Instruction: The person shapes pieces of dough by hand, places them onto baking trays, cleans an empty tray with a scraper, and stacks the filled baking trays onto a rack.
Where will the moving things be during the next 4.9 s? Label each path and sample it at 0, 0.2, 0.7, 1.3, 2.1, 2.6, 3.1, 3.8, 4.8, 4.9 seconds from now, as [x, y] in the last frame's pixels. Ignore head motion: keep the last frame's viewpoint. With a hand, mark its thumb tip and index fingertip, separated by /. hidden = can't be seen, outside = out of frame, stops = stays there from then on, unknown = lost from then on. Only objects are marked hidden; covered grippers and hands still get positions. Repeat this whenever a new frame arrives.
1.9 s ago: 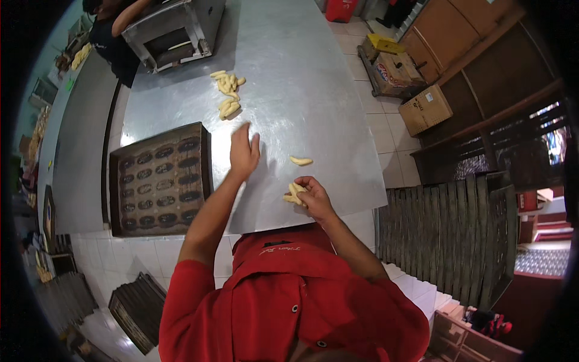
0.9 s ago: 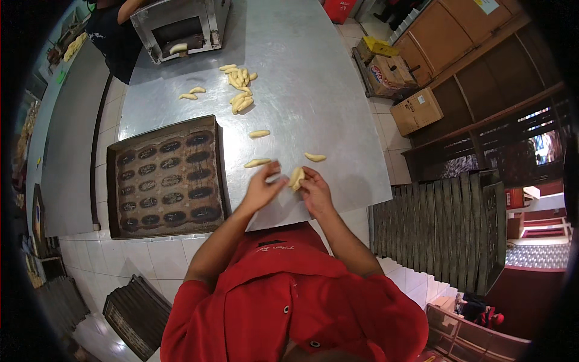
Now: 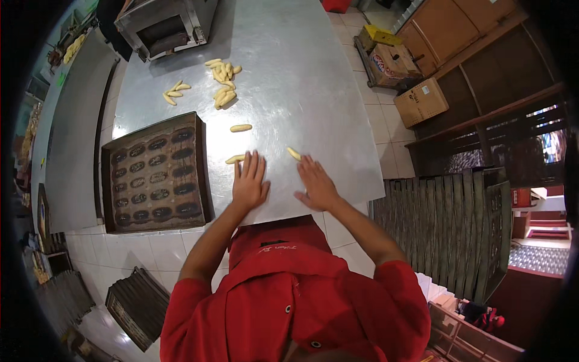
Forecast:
elongated dough piece: [295, 154] [295, 154] [295, 154] [297, 154] [183, 208] stops
elongated dough piece: [235, 159] [235, 159] [235, 159] [235, 159] [235, 159] [235, 159] [232, 155] [227, 150] [182, 155] [182, 155]
elongated dough piece: [241, 128] [241, 128] [241, 128] [241, 128] [241, 128] [241, 128] [241, 128] [241, 128] [245, 166] [244, 165]
elongated dough piece: hidden hidden [253, 209] [215, 210] [146, 200] [177, 171] [189, 171] [181, 171] stops
elongated dough piece: hidden hidden [308, 177] [225, 202] [179, 191] stops
left hand: [265, 178]/[263, 156] [260, 201]/[259, 180] [254, 208]/[252, 195] [213, 199]/[217, 189] [164, 192]/[167, 178] [169, 152]/[167, 127] [190, 176]/[190, 170] [183, 200]/[181, 188] [179, 168]/[177, 154] [179, 170]/[175, 156]
right hand: [298, 191]/[302, 166] [295, 217]/[297, 187] [311, 174]/[312, 168] [302, 158]/[302, 149] [177, 199]/[175, 189] [194, 170]/[192, 165] [233, 188]/[237, 160] [233, 152]/[233, 145] [258, 166]/[256, 157] [255, 160]/[255, 149]

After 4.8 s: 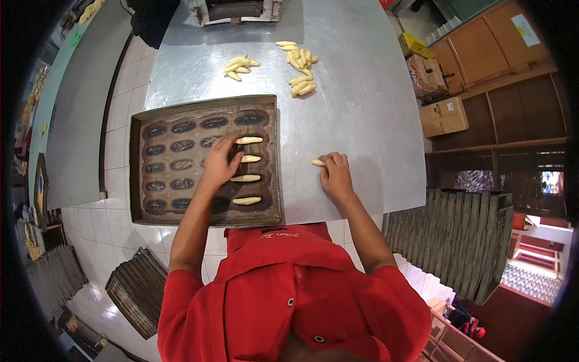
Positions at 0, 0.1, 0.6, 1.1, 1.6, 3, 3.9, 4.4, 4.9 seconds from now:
elongated dough piece: [319, 163] [319, 162] [315, 155] [311, 149] [246, 121] stops
small clump of dough pieces: [302, 86] [302, 86] [302, 86] [302, 86] [302, 86] [341, 140] stops
elongated dough piece: hidden hidden hidden hidden hidden hidden [359, 173] [363, 174] [365, 189]
elongated dough piece: hidden hidden hidden hidden hidden hidden hidden [360, 174] [361, 190]
left hand: [239, 153]/[238, 137] [241, 156]/[238, 140] [241, 208]/[238, 195] [226, 219]/[220, 207] [216, 209]/[212, 198] [336, 145]/[335, 135] [319, 140]/[317, 138] [317, 155]/[312, 144] [313, 174]/[307, 153]
right hand: [325, 163]/[325, 153] [324, 157]/[325, 145] [283, 188]/[293, 157] [315, 148]/[316, 141] [267, 110]/[265, 104] [351, 130]/[350, 127] [357, 183]/[362, 167] [366, 168]/[361, 164] [366, 186]/[362, 178]

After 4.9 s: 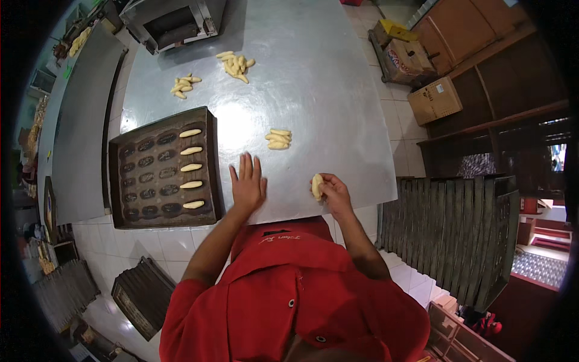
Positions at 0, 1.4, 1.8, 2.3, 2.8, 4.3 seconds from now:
elongated dough piece: [318, 186] [314, 175] [317, 168] [315, 165] [313, 163] [156, 193]
elongated dough piece: [315, 187] [307, 176] [258, 173] hidden hidden [136, 209]
left hand: [263, 176]/[254, 155] [278, 171]/[284, 170] [264, 175]/[265, 167] [270, 186]/[263, 164] [266, 174]/[261, 153] [146, 201]/[142, 187]
right hand: [319, 183]/[316, 175] [314, 172]/[313, 167] [319, 173]/[318, 166] [305, 193]/[313, 168] [301, 133]/[309, 116] [161, 204]/[158, 195]

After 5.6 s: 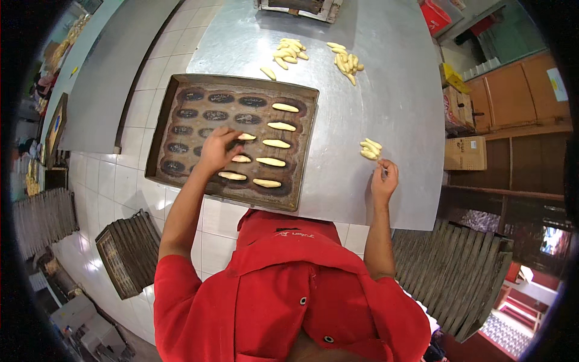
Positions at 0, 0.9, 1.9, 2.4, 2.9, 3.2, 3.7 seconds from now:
small clump of dough pieces: [370, 149] [371, 150] [344, 166] [288, 193] [239, 186] [240, 172] [297, 176]
elongated dough piece: hidden hidden hidden [378, 167] [256, 90] [246, 119] [246, 119]
left hand: [240, 147]/[241, 136] [365, 155]/[368, 147] [333, 158]/[332, 156] [266, 185]/[276, 181] [240, 187]/[233, 176] [241, 175]/[237, 163] [297, 181]/[293, 169]
right hand: [380, 167]/[381, 163] [367, 141]/[367, 138] [347, 208]/[359, 183] [381, 166]/[382, 159] [256, 110]/[258, 105] [264, 143]/[262, 139] [357, 178]/[353, 171]

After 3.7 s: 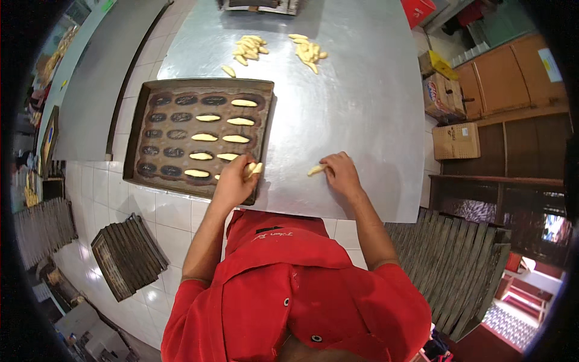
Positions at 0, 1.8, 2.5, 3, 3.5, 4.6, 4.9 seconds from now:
elongated dough piece: [318, 169] [213, 103] stops
pile of dough pieces: [250, 49] [242, 49] [258, 53] [332, 103] stops
elongated dough piece: hidden [171, 223] [192, 229] [236, 210] [301, 165] [300, 151] [300, 151]
left hand: [257, 175]/[252, 163] [181, 224]/[176, 222] [200, 230]/[195, 227] [234, 212]/[231, 205] [295, 159]/[295, 155] [313, 115]/[310, 99] [310, 103]/[309, 97]
right hand: [324, 169]/[319, 162] [247, 49]/[261, 42] [274, 40]/[270, 45] [372, 123]/[375, 124] [336, 160]/[332, 156] [332, 126]/[335, 106] [343, 109]/[343, 100]

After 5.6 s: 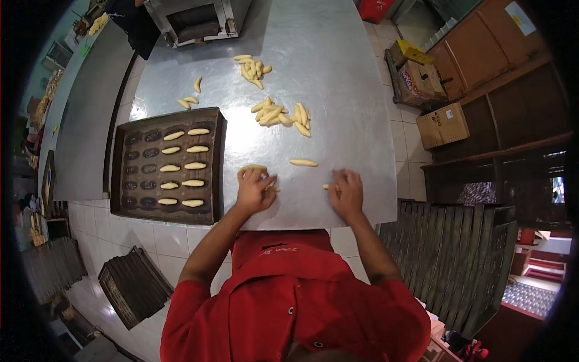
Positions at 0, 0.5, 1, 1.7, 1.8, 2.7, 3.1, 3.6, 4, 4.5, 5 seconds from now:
elongated dough piece: [254, 168] [254, 168] [254, 168] [254, 168] [245, 168] [141, 203] [147, 203] stops
elongated dough piece: [304, 163] [304, 163] [304, 163] [251, 186] [243, 180] [126, 196] [146, 185] stops
elongated dough piece: [327, 186] [327, 180] [327, 174] [255, 192] [250, 185] [141, 197] [142, 165] [148, 167] stops
elongated dough piece: [271, 189] [269, 202] [267, 214] [247, 192] [245, 193] [132, 205] [127, 172] [133, 139] [152, 150] stops
elongated dough piece: [302, 129] [302, 129] [302, 129] [302, 129] [302, 129] [302, 129] [302, 129] [302, 129] [302, 129] [305, 134] [306, 182]
elongated dough piece: hidden hidden hidden hidden hidden hidden hidden hidden hidden [268, 122] [273, 163]
left hand: [272, 188]/[277, 175] [275, 204]/[276, 182] [270, 216]/[269, 201] [241, 182]/[248, 174] [231, 183]/[239, 174] [124, 200]/[124, 193] [117, 173]/[118, 157] [121, 139]/[125, 116] [160, 167]/[164, 161] [269, 134]/[268, 131] [264, 166]/[267, 158]
right hand: [333, 184]/[335, 172] [302, 212]/[313, 186] [330, 176]/[331, 168] [261, 171]/[260, 160] [256, 173]/[253, 163] [151, 206]/[146, 199] [143, 185]/[142, 178] [140, 153]/[138, 143] [232, 156]/[231, 152] [305, 139]/[313, 135] [312, 188]/[314, 178]

